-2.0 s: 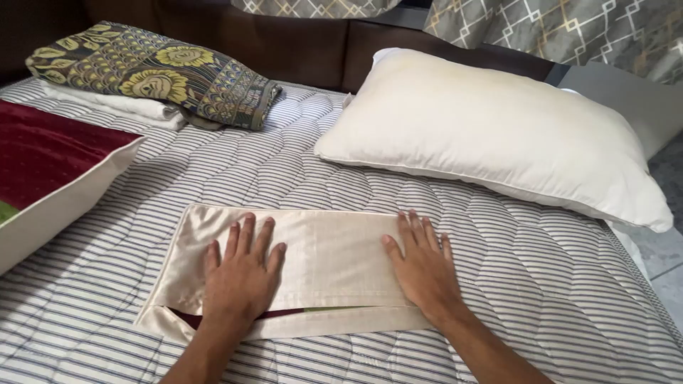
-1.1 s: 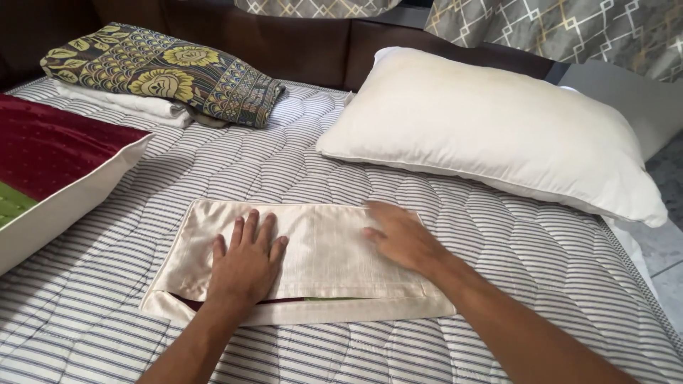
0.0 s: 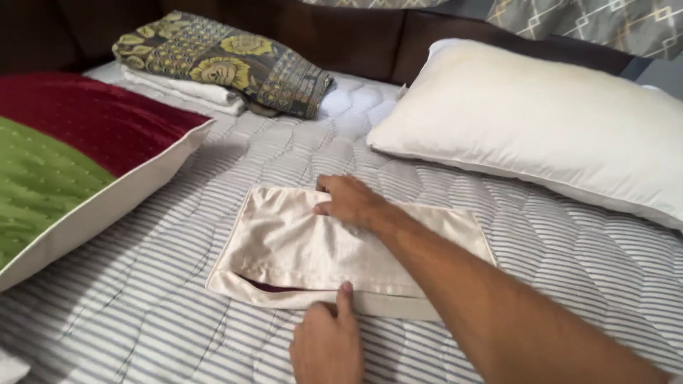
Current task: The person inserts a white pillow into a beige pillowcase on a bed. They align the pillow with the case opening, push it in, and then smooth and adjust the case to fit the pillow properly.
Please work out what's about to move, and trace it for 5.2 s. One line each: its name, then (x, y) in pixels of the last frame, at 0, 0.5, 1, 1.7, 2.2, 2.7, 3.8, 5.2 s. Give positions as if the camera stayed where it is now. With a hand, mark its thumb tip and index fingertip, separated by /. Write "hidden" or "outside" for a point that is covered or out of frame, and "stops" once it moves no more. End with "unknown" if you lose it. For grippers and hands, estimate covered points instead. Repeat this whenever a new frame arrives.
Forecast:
beige pillowcase with green and red front: (347, 254) (370, 259) (365, 279) (373, 278) (350, 280) (370, 218) (334, 296) (351, 289)
left hand: (342, 286)/(332, 318) (325, 249)/(296, 259) (325, 209)/(323, 197) (270, 322)/(226, 297) (237, 324)/(213, 328) (197, 108)/(208, 117) (176, 321)/(142, 318) (309, 285)/(280, 248)
right hand: (308, 211)/(315, 197) (374, 198)/(384, 192) (428, 250)/(422, 254) (500, 265)/(518, 268) (501, 264)/(524, 269) (557, 164)/(535, 159) (497, 335)/(497, 336) (412, 275)/(420, 241)

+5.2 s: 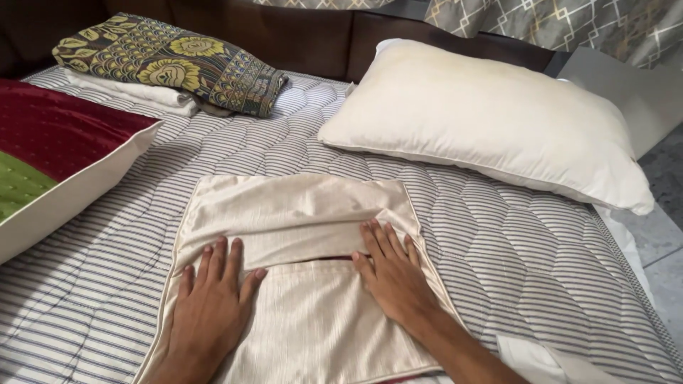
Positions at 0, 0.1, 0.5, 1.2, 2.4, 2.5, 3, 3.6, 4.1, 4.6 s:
beige pillowcase with green and red front: (304, 275) (306, 278) (302, 290) (305, 294) (305, 288) (305, 283) (307, 280) (311, 278) (325, 272) (331, 259)
left hand: (260, 274)/(233, 241) (261, 277)/(236, 247) (260, 308)/(244, 294) (257, 319)/(246, 314) (263, 305)/(243, 267) (263, 298)/(243, 261) (260, 304)/(244, 266) (249, 315)/(241, 280) (185, 312)/(188, 282) outside
right hand: (359, 257)/(369, 226) (358, 257)/(368, 226) (366, 283)/(366, 257) (338, 290)/(340, 238) (312, 291)/(333, 255) (322, 280)/(343, 250) (334, 258)/(333, 254) (310, 284)/(309, 252) (245, 289)/(245, 266) outside

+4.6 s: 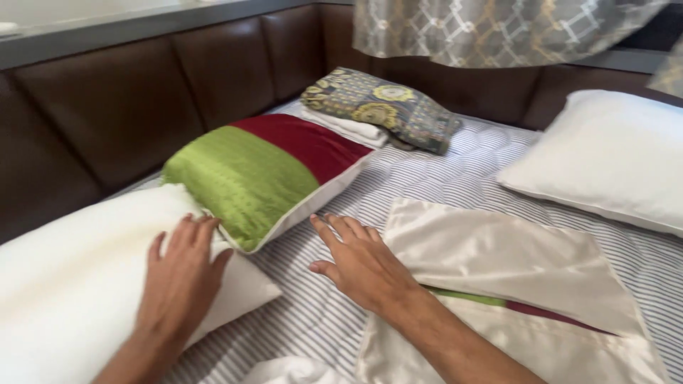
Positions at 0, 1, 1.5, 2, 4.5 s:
white square pillow insert: (101, 288) (77, 295) (53, 258) (252, 236) (575, 366)
left hand: (232, 256)/(215, 223) (11, 307)/(3, 321) unknown
right hand: (311, 269)/(318, 217) (129, 238)/(178, 257) (135, 206)/(153, 208) (343, 140)/(341, 133) (671, 354)/outside

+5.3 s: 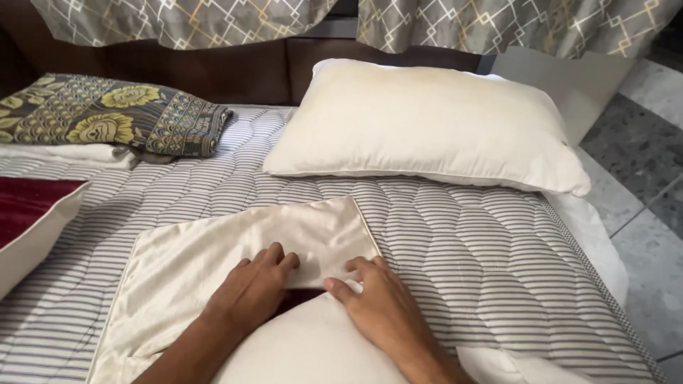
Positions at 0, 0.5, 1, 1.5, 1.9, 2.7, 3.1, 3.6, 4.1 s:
beige pillowcase with green and red front: (235, 277) (250, 264) (259, 258) (262, 249) (255, 242) (231, 267) (232, 251) (230, 251) (240, 249)
white square pillow insert: (315, 350) (335, 350) (320, 338) (316, 342) (304, 341) (270, 341) (251, 329) (249, 337) (257, 342)
left hand: (284, 292)/(292, 263) (291, 270)/(294, 261) (302, 246)/(306, 239) (296, 266)/(298, 252) (250, 283)/(256, 256) (114, 351)/(108, 322) (66, 338)/(75, 322) (86, 343)/(92, 320) (86, 345)/(95, 315)
right hand: (324, 283)/(352, 279) (338, 318)/(350, 318) (320, 282)/(316, 267) (343, 281)/(326, 261) (354, 282)/(332, 259) (363, 272)/(352, 256) (371, 265)/(362, 249) (328, 261)/(336, 232) outside/(78, 367)

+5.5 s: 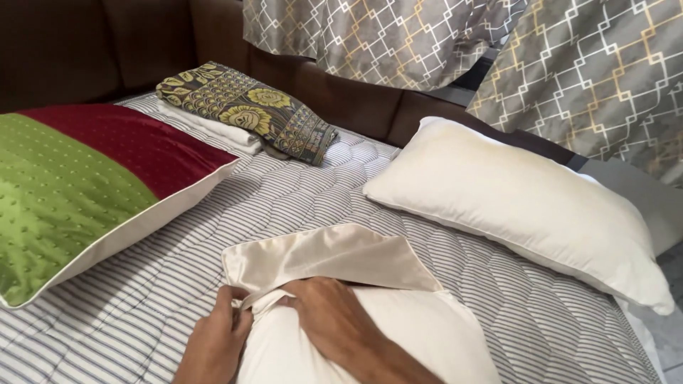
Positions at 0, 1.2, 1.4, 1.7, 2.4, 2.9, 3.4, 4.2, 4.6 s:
beige pillowcase with green and red front: (331, 261) (333, 269) (330, 269) (333, 262) (366, 262) (386, 265) (381, 266) (388, 267) (391, 268)
white square pillow insert: (368, 341) (374, 344) (369, 342) (365, 334) (383, 330) (404, 327) (389, 367) (397, 370) (402, 371)
left hand: (248, 310)/(239, 297) (257, 331)/(271, 309) (252, 325)/(261, 296) (251, 321)/(257, 296) (291, 288)/(291, 254) (447, 293)/(446, 288) (456, 310)/(429, 286) (426, 273)/(413, 276) (406, 275)/(401, 271)
right hand: (294, 295)/(279, 289) (288, 296)/(287, 289) (285, 302)/(285, 292) (339, 331)/(341, 303) (452, 301)/(446, 282) (478, 290)/(477, 281) (481, 288)/(476, 284) (498, 310)/(488, 294) (495, 321)/(484, 304)

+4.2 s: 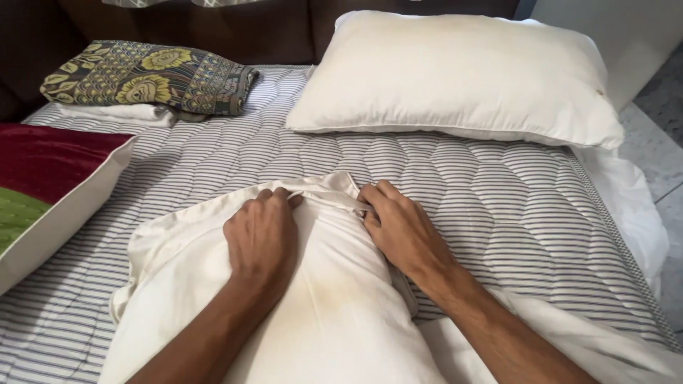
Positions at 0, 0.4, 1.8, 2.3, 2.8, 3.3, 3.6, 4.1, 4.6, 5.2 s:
beige pillowcase with green and red front: (240, 208) (243, 208) (223, 228) (222, 229) (190, 233) (230, 222) (223, 221) (204, 227) (213, 222) (213, 227)
white square pillow insert: (272, 304) (275, 304) (256, 324) (257, 327) (248, 333) (241, 325) (252, 319) (242, 323) (251, 320) (259, 316)
left hand: (290, 201)/(283, 208) (279, 209)/(279, 206) (276, 248)/(276, 259) (224, 258)/(218, 254) (144, 301)/(137, 353) (156, 274)/(162, 286) (167, 281)/(173, 277) (152, 288)/(153, 298) (155, 293)/(161, 305) (148, 291)/(161, 304)
right hand: (372, 215)/(364, 201) (355, 228)/(345, 215) (284, 247)/(277, 238) (295, 245)/(289, 228) (255, 247)/(249, 231) (146, 237)/(127, 226) (130, 258)/(128, 255) (132, 269)/(122, 262) (171, 275)/(157, 278) (308, 212)/(296, 200)

